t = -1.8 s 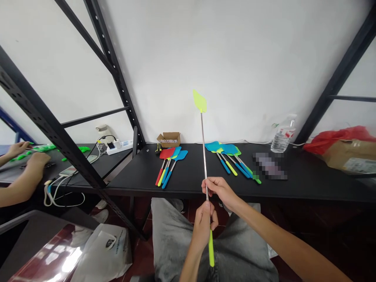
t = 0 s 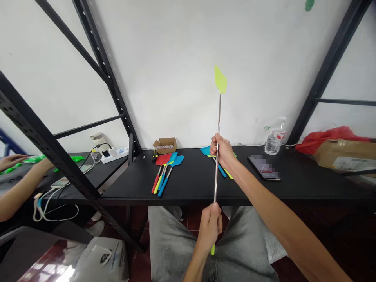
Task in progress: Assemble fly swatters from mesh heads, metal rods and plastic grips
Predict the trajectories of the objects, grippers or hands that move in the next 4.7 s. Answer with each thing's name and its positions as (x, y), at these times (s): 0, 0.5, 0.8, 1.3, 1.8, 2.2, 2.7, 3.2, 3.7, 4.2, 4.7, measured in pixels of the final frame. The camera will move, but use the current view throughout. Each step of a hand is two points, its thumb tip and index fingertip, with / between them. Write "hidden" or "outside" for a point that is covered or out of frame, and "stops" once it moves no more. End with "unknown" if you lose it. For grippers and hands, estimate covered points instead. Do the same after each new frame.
lime green fly swatter: (217, 157) (205, 153) (214, 142) (219, 153) (223, 155) (221, 155) (212, 159) (207, 164) (206, 164) (199, 163) (197, 164)
left hand: (215, 204)/(218, 217) (207, 173)/(210, 185) (203, 166)/(202, 173) (194, 175)/(189, 179) (192, 176)/(188, 182) (191, 175)/(187, 182) (190, 175)/(187, 181) (189, 176)/(187, 180) (190, 174)/(188, 180) (192, 174)/(189, 178) (191, 173)/(190, 177)
right hand: (217, 131)/(214, 141) (205, 160)/(204, 172) (208, 150)/(203, 152) (236, 136)/(229, 140) (245, 135)/(236, 146) (242, 136)/(233, 148) (225, 146)/(219, 157) (210, 156)/(204, 165) (202, 161)/(193, 164) (208, 158)/(204, 162) (203, 162)/(197, 164)

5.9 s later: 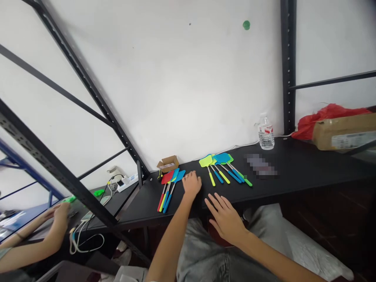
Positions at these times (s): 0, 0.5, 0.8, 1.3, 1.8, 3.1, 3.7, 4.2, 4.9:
blue fly swatter: (173, 188) (182, 190) (182, 185) (197, 176) (196, 177) (199, 186) (194, 181) (195, 180) (198, 181)
left hand: (198, 177)/(195, 172) (183, 189)/(185, 185) (184, 183)/(185, 174) (197, 179)/(196, 177) (197, 177)/(197, 176) (201, 191)/(202, 202) (197, 184)/(198, 192) (197, 185)/(198, 194) (200, 189)/(199, 200)
right hand: (211, 219)/(205, 200) (213, 220)/(204, 203) (203, 199)/(201, 192) (197, 170)/(199, 172) (196, 171)/(198, 172) (200, 167)/(200, 172) (191, 176)/(192, 181) (194, 173)/(193, 178) (199, 168)/(199, 173)

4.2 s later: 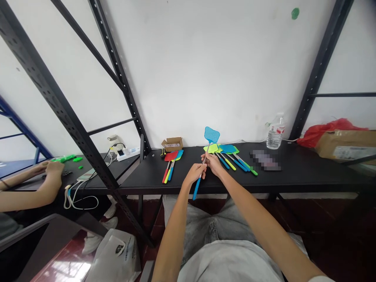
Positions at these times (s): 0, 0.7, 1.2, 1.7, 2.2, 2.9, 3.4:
blue fly swatter: (205, 160) (208, 161) (205, 154) (206, 150) (208, 152) (210, 149) (213, 150)
right hand: (205, 153)/(202, 158) (211, 149)/(208, 155) (203, 156)/(202, 159) (204, 156)/(201, 160) (207, 152)/(205, 156) (207, 153)/(205, 158) (213, 149)/(210, 154)

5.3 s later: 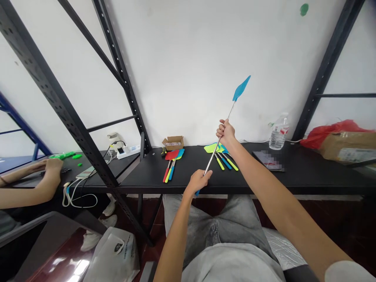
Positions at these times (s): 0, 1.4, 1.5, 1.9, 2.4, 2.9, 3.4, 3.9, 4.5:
blue fly swatter: (221, 137) (211, 152) (211, 148) (212, 147) (213, 148) (203, 162) (193, 163) (207, 154) (227, 155)
left hand: (211, 171)/(206, 183) (208, 170)/(208, 178) (209, 169)/(206, 179) (209, 169)/(203, 179) (209, 170)/(202, 180) (205, 168)/(203, 179) (196, 163)/(199, 166) (200, 166)/(202, 163) (200, 167)/(204, 167)
right hand: (227, 117)/(222, 121) (205, 158)/(203, 164) (207, 153)/(204, 156) (218, 125)/(215, 132) (220, 128)/(217, 135) (202, 153)/(201, 159) (198, 171)/(197, 164) (216, 161)/(213, 156) (226, 161)/(225, 159)

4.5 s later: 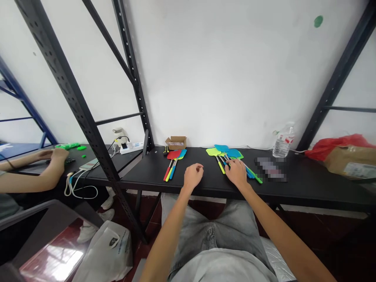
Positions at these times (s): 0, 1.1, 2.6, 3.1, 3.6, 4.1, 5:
blue fly swatter: (177, 162) (212, 156) (214, 157) (221, 153) (233, 150) (223, 156) (235, 153)
left hand: (201, 169)/(205, 168) (202, 165)/(202, 162) (204, 164)/(203, 162) (205, 164)/(206, 162) (205, 165)/(206, 163) (204, 163)/(204, 162) (200, 162)/(200, 161)
right hand: (227, 165)/(226, 162) (216, 155)/(211, 156) (211, 155)/(208, 158) (216, 152)/(214, 156) (241, 142)/(239, 146) (218, 155)/(215, 158) (247, 147)/(243, 150)

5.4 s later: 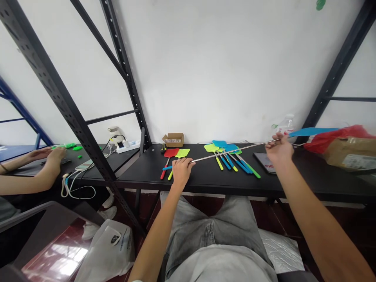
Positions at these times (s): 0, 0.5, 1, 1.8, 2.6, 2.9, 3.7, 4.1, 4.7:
blue fly swatter: (247, 147) (256, 151) (230, 149) (203, 157) (219, 143) (206, 140) (188, 148) (194, 145) (203, 144)
left hand: (195, 162)/(193, 161) (194, 165)/(193, 163) (194, 165)/(193, 162) (193, 164)/(192, 165) (197, 168)/(194, 170) (198, 172)/(193, 173) (195, 172)/(191, 172) (194, 170)/(191, 170) (192, 167)/(190, 166)
right hand: (287, 135)/(279, 134) (286, 142)/(280, 143) (246, 138)/(241, 145) (199, 155)/(195, 157) (231, 128)/(219, 132) (206, 125)/(200, 133) (187, 159)/(186, 163) (189, 162)/(188, 165) (190, 162)/(189, 163)

